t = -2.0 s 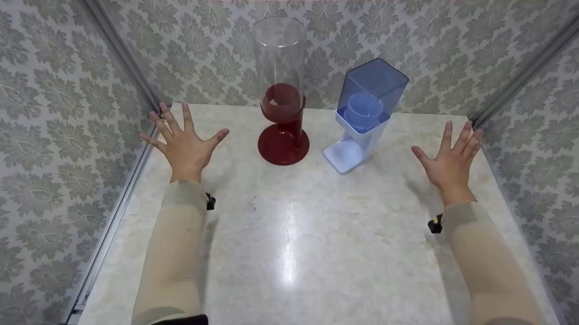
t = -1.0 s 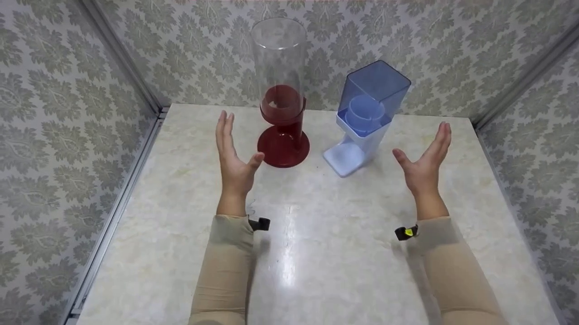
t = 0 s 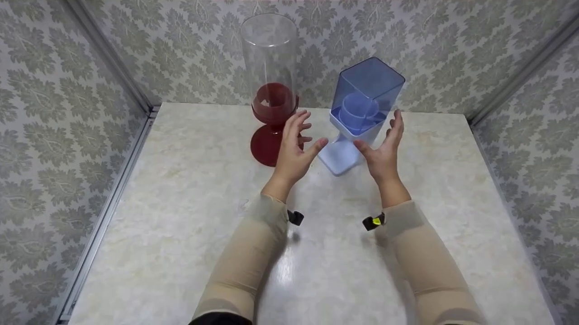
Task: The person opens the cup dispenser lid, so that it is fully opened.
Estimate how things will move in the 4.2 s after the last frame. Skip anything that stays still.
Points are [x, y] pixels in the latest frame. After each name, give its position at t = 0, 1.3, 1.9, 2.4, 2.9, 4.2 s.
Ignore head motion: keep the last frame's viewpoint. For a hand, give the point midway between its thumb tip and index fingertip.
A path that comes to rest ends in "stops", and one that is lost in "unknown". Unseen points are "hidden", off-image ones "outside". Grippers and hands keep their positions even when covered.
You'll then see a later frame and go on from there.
translucent blue square dispenser lid: [367, 91] [367, 95] [369, 105] [379, 115] stops
pale blue cup dispenser base: [350, 142] [348, 146] [354, 156] [364, 164] [367, 166] [357, 162]
left hand: [314, 124] [330, 112] [335, 130] [349, 147] [351, 149] [345, 122]
right hand: [373, 122] [364, 114] [369, 122] unknown

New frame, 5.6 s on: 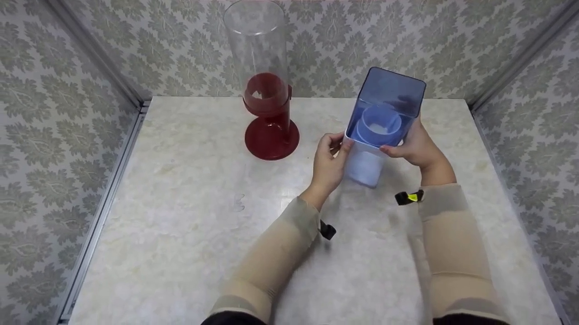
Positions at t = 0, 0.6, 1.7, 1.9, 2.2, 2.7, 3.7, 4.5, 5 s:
left hand: [344, 137] [348, 147] [358, 131] stops
right hand: [380, 123] [374, 131] [392, 101] [393, 94] [391, 96] [392, 96] [392, 96] [393, 101] [393, 101]

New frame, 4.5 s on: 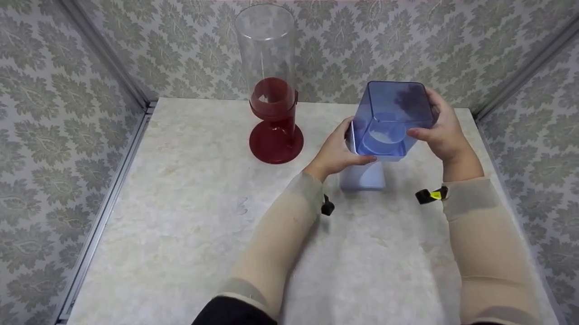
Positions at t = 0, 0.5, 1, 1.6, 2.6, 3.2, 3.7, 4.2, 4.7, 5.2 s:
translucent blue square dispenser lid: [394, 116] [392, 115] [406, 109] [466, 108] [436, 156] [432, 161] stops
left hand: [364, 136] [364, 137] [364, 137] [363, 137] [364, 137] [364, 137] [368, 137] [359, 136] [306, 149] [244, 160]
right hand: [399, 108] [400, 108] [417, 103] [479, 105] [446, 149] [443, 157] [442, 159] [457, 145] [464, 180] [365, 206]

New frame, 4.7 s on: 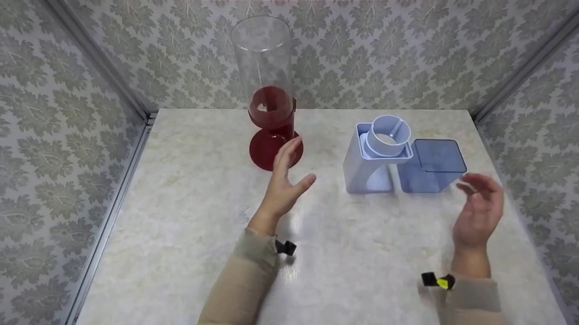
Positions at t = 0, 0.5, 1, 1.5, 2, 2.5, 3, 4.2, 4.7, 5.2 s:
clear cylindrical dispenser lid: [267, 63] [267, 63] [267, 63] [267, 63] [266, 64] [264, 66] [264, 75] [271, 88] stops
dark red cup dispenser base: [274, 131] [274, 131] [274, 131] [274, 131] [272, 132] [272, 134] [272, 141] [277, 155] stops
left hand: [305, 157] [244, 169] [243, 145] [239, 123] [250, 104] [256, 107] [250, 117] [247, 135] [243, 110] [253, 115]
right hand: [464, 182] [366, 211] [312, 174] [289, 120] [274, 91] [269, 94] [267, 105] [284, 122] [278, 114] [275, 115]

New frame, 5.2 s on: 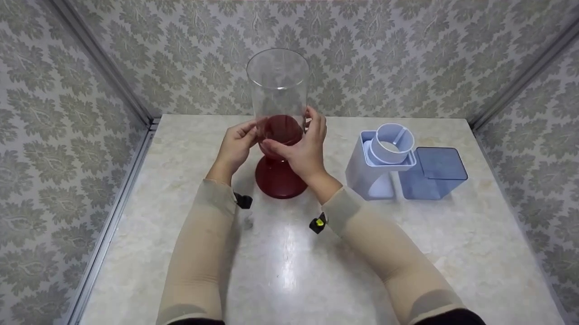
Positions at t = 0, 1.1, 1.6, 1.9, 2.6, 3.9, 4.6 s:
clear cylindrical dispenser lid: [280, 94] [284, 96] [285, 97] [280, 97] [264, 100] [266, 99] [268, 91]
dark red cup dispenser base: [281, 161] [284, 162] [285, 163] [282, 163] [271, 165] stops
left hand: [258, 121] [257, 137] [259, 136] [257, 136] [252, 141] [254, 146] [254, 148]
right hand: [281, 122] [292, 127] [287, 129] [285, 123] [267, 124] [267, 124] [267, 119]

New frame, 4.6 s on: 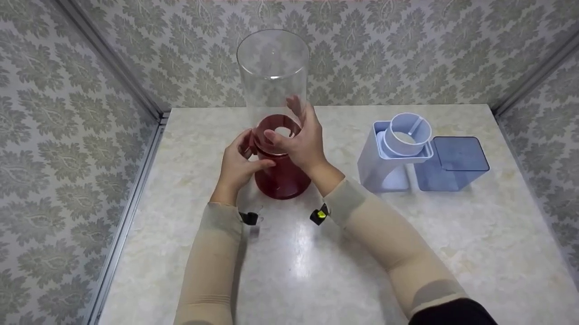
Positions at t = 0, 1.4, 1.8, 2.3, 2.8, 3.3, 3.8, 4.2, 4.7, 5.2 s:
clear cylindrical dispenser lid: [275, 83] [348, 102] [341, 116] [328, 131] [330, 138] [326, 142] [324, 147] stops
dark red cup dispenser base: [280, 160] [279, 160] [267, 158] stops
left hand: [262, 141] [260, 144] [248, 142] stops
right hand: [275, 112] [334, 121] [330, 134] [323, 147] [322, 152] [322, 156] [320, 160] [321, 163] [321, 162] [324, 159]

